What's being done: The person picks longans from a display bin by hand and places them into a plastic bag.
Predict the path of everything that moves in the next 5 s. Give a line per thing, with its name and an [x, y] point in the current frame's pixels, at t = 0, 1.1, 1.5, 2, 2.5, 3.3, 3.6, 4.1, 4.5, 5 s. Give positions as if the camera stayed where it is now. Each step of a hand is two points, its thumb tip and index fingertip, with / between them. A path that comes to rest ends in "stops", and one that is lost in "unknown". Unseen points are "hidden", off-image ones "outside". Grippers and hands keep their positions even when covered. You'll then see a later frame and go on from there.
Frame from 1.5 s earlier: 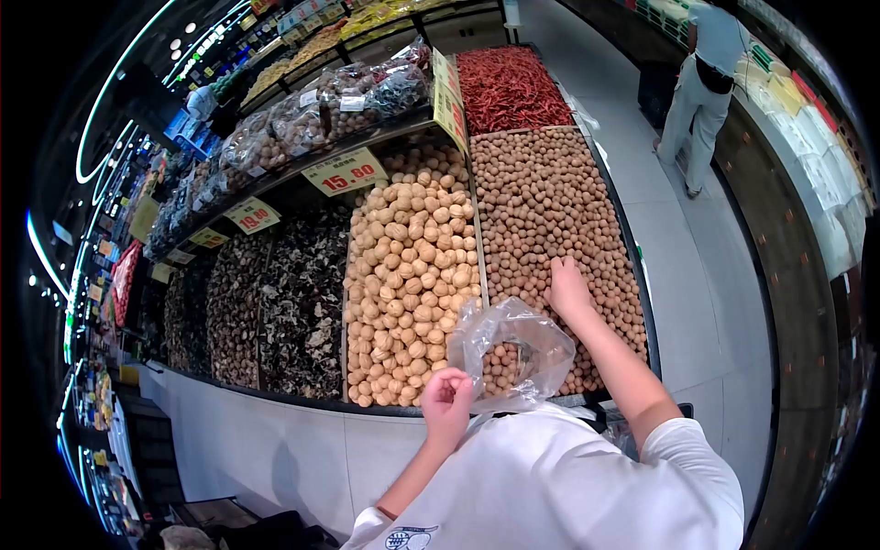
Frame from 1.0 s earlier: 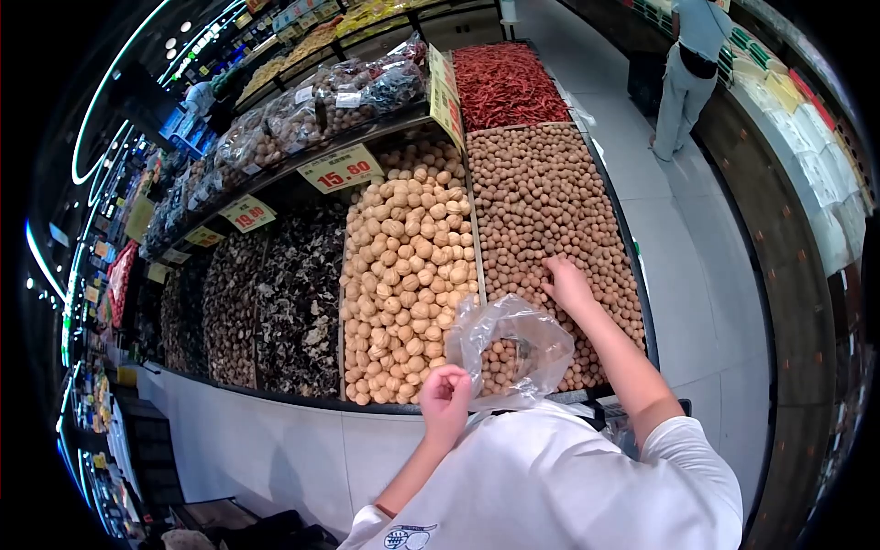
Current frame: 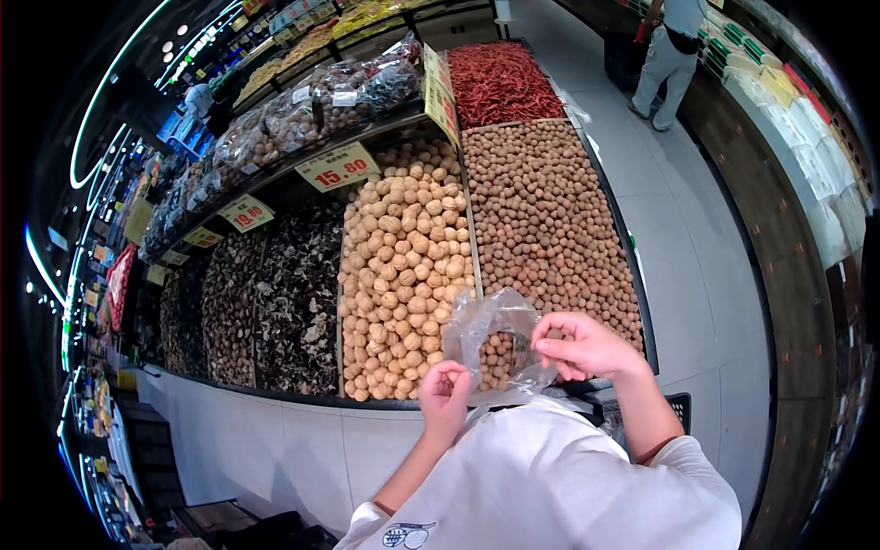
clear plastic bag: [498, 345] [500, 338] [499, 340] [495, 338] [493, 326] [493, 325] [493, 324] [488, 327] [493, 327] [494, 322]
handful of brown longans: [567, 349] [494, 356] hidden hidden hidden hidden hidden hidden hidden hidden
handful of brown longans: hidden hidden hidden hidden hidden [561, 224] [576, 253] [522, 363] [483, 347] hidden
left hand: [466, 374]/[463, 369] [455, 371]/[451, 366] [452, 363]/[448, 358] [442, 361]/[437, 356] [441, 349]/[436, 344] unknown
right hand: [539, 346]/[537, 349] [497, 366]/[491, 346] [579, 291]/[578, 289] [556, 256]/[571, 228] [547, 224]/[564, 202] [550, 222]/[557, 217] [578, 231]/[570, 230] [504, 337]/[501, 339] [468, 346]/[464, 339] [467, 356]/[460, 347]

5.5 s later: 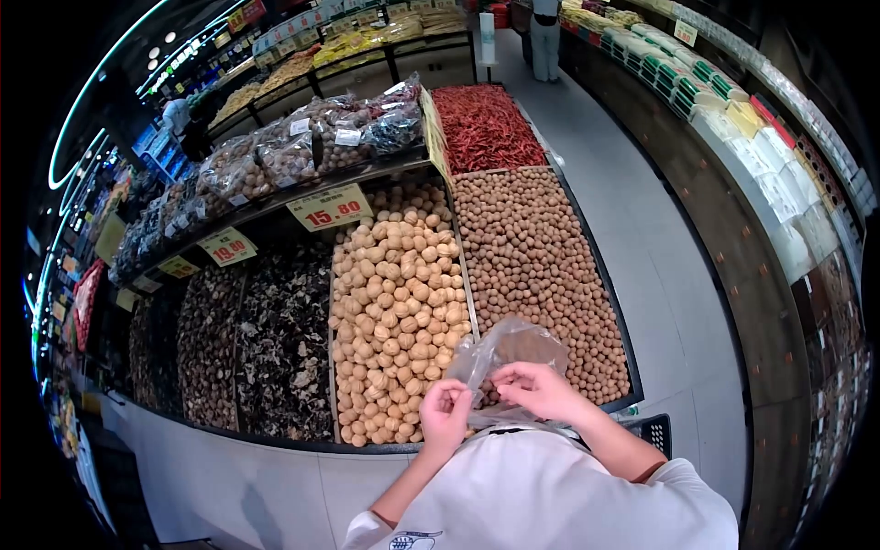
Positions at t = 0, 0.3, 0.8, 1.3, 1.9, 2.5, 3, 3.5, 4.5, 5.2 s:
clear plastic bag: [509, 355] [508, 369] [506, 367] [506, 365] [509, 372] [511, 378] [514, 369] [519, 364] [523, 379] [501, 382]
handful of brown longans: hidden hidden hidden hidden [545, 256] [579, 369] [503, 395] [504, 391] hidden hidden
right hand: [502, 389]/[495, 381] [561, 299]/[563, 291] [520, 263]/[542, 232] [515, 263]/[527, 243] [545, 253]/[546, 258] [566, 348]/[565, 357] [499, 405]/[492, 395] [503, 397]/[493, 384] [575, 409]/[579, 381] [533, 370]/[529, 377]

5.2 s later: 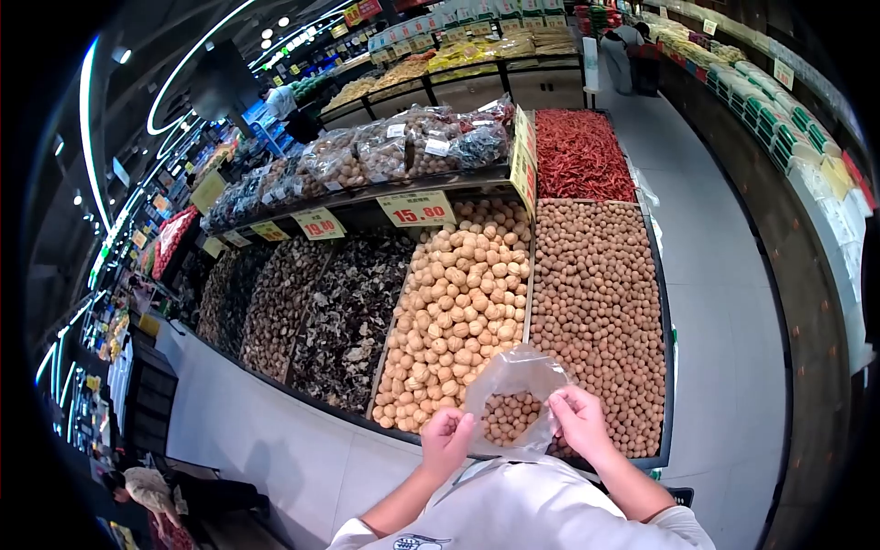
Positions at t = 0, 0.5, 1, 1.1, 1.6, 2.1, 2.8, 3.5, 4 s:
clear plastic bag: [517, 401] [481, 390] [522, 407] [524, 405] [525, 401] [527, 398] [528, 408] [529, 406] [521, 419]
handful of brown longans: hidden hidden hidden hidden hidden [579, 277] [612, 370] [510, 428] hidden
left hand: [469, 416]/[466, 423] [432, 399]/[436, 407] [450, 398]/[454, 405] [455, 400]/[458, 406] [465, 397]/[467, 405] [469, 395]/[471, 401] [474, 408]/[473, 414] [485, 432]/[484, 437] [472, 427]/[470, 435]
right hand: [552, 399]/[547, 405] [512, 392]/[500, 395] [576, 312]/[590, 296] [578, 300]/[593, 275] [568, 295]/[574, 276] [579, 283]/[586, 275] [622, 349]/[614, 349] [508, 438]/[506, 416] [566, 418]/[565, 412]

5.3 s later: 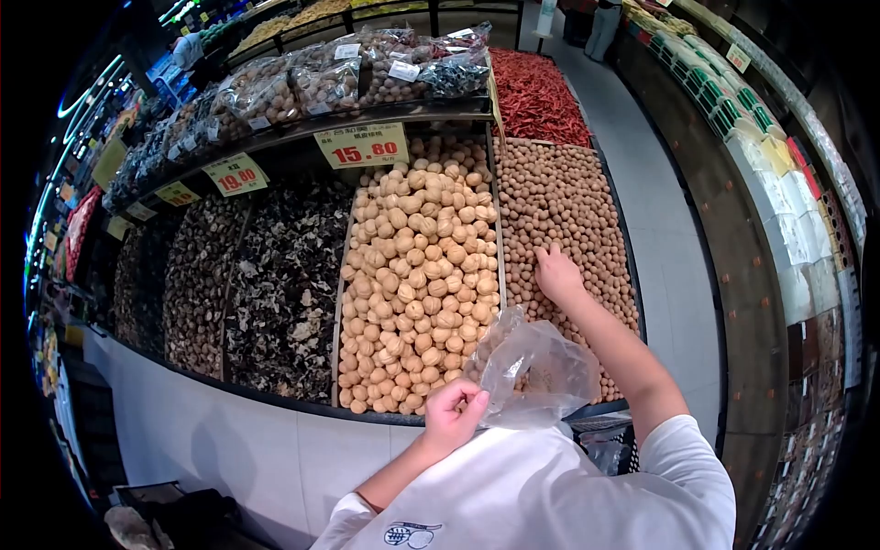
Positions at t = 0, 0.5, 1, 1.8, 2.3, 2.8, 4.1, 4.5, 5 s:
handful of brown longans: hidden [552, 261] [596, 297] [526, 391] hidden hidden hidden hidden hidden
right hand: [542, 270]/[542, 255] [545, 267]/[548, 254] [604, 281]/[595, 279] [529, 388]/[523, 373] [595, 319]/[587, 306] [530, 279]/[533, 256] [537, 270]/[533, 263] [540, 264]/[539, 261] [541, 264]/[544, 257]

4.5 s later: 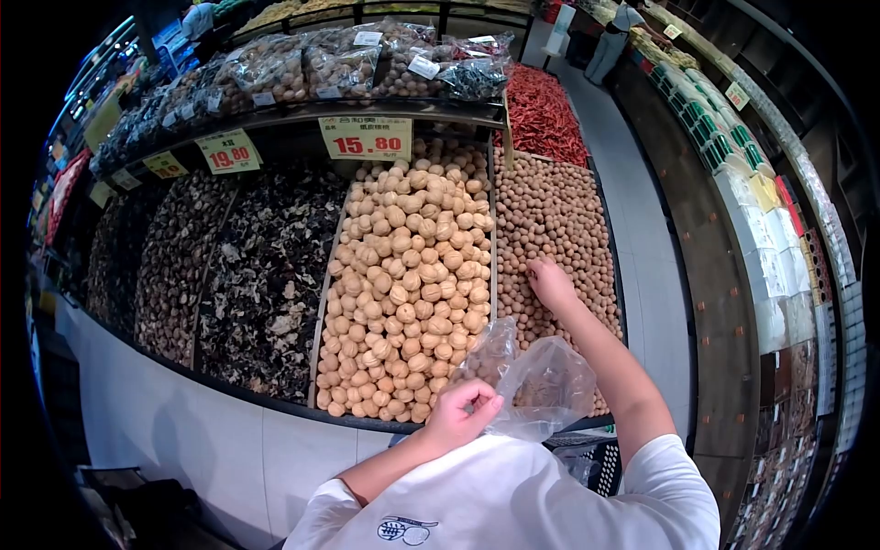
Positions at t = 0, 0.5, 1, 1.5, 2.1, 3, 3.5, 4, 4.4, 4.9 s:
clear plastic bag: [531, 382] [529, 382] [526, 382] [526, 384] [527, 387] [526, 394] [536, 399] [545, 393] [551, 386] [549, 379]
handful of brown longans: [529, 272] [540, 273] [528, 275] [576, 301] [549, 414] hidden hidden hidden hidden hidden
left hand: [500, 401]/[493, 403] [497, 400]/[491, 403] [497, 401]/[490, 404] [497, 403]/[492, 405] [509, 416]/[503, 417] [504, 426]/[498, 428] [502, 424]/[494, 430] [511, 418]/[506, 426] [521, 412]/[516, 420] [527, 410]/[524, 415]
right hand: [533, 277]/[533, 275] [535, 278]/[538, 271] [529, 279]/[530, 272] [576, 281]/[569, 279] [551, 401]/[536, 398] [535, 435]/[522, 421] [604, 324]/[613, 312] [558, 279]/[574, 259] [552, 276]/[560, 259] [553, 278]/[555, 262]

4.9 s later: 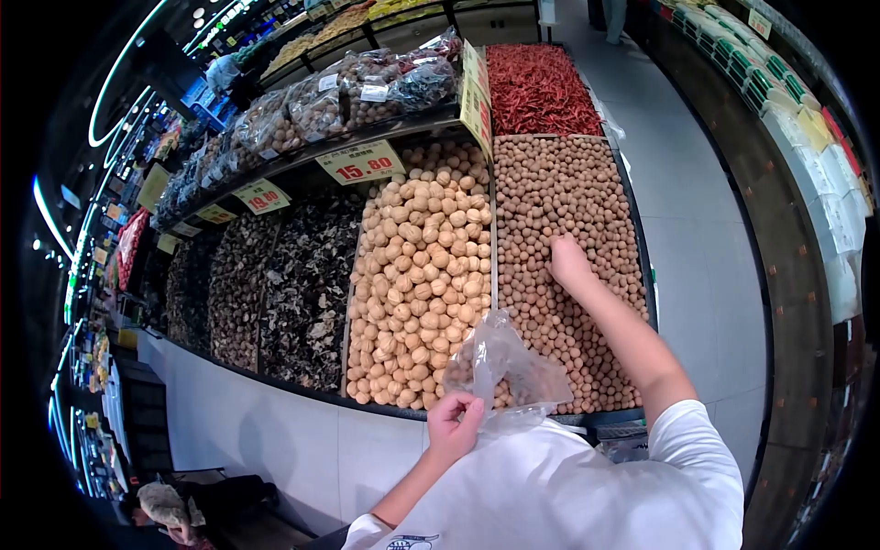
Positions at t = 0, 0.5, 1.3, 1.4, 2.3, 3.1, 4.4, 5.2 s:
clear plastic bag: [507, 373] [514, 373] [519, 378] [513, 371] [526, 390] [533, 388] [530, 386] [528, 380]
handful of brown longans: hidden [565, 252] [599, 388] [540, 394] hidden hidden hidden hidden
handful of brown longans: hidden hidden hidden hidden hidden hidden [598, 283] [559, 428]
left hand: [479, 403]/[479, 407] [484, 400]/[482, 405] [482, 407]/[480, 415] [479, 411]/[476, 419] [477, 420]/[474, 426] [486, 411]/[481, 419] stops
right hand: [555, 262]/[557, 245] [565, 257]/[562, 251] [587, 398]/[578, 396] [528, 411]/[521, 403] [529, 397]/[511, 378] [597, 278]/[612, 259] [595, 269]/[596, 269] [549, 422]/[545, 432]

